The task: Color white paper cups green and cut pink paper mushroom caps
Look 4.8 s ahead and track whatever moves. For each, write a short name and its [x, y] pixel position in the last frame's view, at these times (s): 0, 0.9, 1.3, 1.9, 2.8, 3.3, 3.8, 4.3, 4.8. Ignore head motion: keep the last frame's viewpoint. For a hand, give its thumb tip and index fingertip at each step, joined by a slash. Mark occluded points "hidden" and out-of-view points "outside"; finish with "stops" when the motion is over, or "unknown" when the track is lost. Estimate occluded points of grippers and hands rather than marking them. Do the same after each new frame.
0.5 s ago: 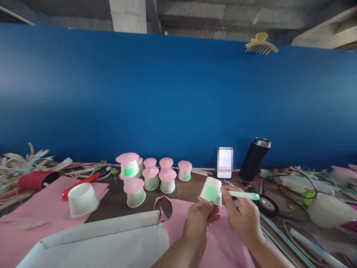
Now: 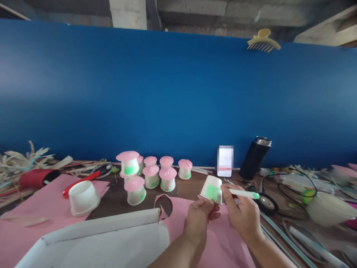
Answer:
white marker with green end: [242, 194] [240, 192] [238, 192] [240, 194] [237, 192] [239, 193] [244, 196] [240, 196] [233, 199]
right hand: [225, 189]/[222, 188] [223, 191]/[221, 190] [222, 191]/[221, 193] [223, 191]/[220, 190] [221, 192]/[220, 194] [221, 192]/[220, 193] [226, 192]/[223, 192] [223, 192]/[221, 193] [218, 196]/[216, 194]

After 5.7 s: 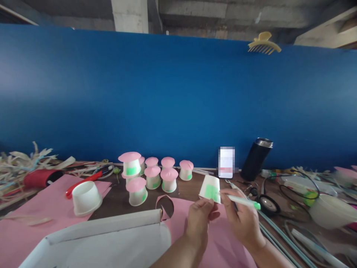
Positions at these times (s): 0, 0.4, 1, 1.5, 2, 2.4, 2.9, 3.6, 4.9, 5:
white marker with green end: [241, 200] [244, 197] [241, 196] [240, 194] [246, 197] [241, 195] [239, 195] [240, 195] [235, 194] [237, 195]

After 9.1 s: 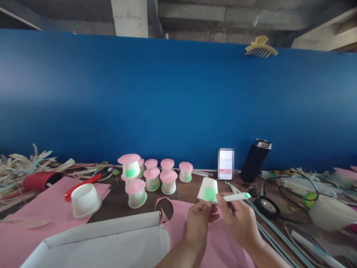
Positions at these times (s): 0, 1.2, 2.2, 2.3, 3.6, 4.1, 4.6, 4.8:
white marker with green end: [235, 197] [235, 196] [233, 195] [235, 195] [231, 195] [232, 196] [243, 198] [243, 199]
left hand: [213, 199]/[216, 205] [219, 201]/[221, 211] [220, 205]/[222, 214] [219, 205]/[223, 214] [218, 203]/[220, 213] [218, 202]/[220, 211] [212, 199]/[215, 208] [211, 199]/[213, 206]
right hand: [219, 197]/[218, 199] [220, 195]/[220, 195] [220, 195]/[219, 198] [221, 195]/[219, 196] [218, 197]/[218, 199] [218, 198]/[218, 199] [225, 195]/[223, 194] [226, 197]/[223, 195]

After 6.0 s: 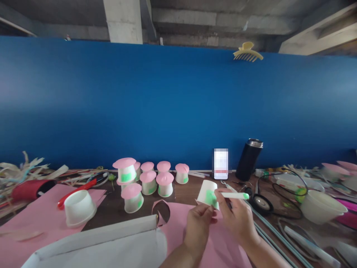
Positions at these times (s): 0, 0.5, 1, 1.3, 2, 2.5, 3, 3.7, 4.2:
left hand: [216, 203]/[219, 213] [216, 206]/[220, 216] [215, 205]/[220, 213] [214, 201]/[219, 209] [213, 200]/[215, 204] [200, 197]/[209, 199] [201, 197]/[209, 202] [204, 198]/[212, 207] [205, 198]/[213, 208]

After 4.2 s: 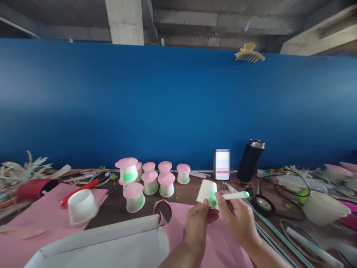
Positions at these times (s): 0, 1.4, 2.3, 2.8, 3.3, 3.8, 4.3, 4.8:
white marker with green end: [234, 196] [234, 198] [229, 201] [231, 201] [230, 200] [235, 201] stops
left hand: [207, 198]/[215, 208] [206, 198]/[215, 205] [203, 197]/[214, 202] [203, 197]/[213, 202] [202, 197]/[213, 201] [200, 196]/[204, 199] [197, 194]/[200, 195] [199, 197]/[203, 195]

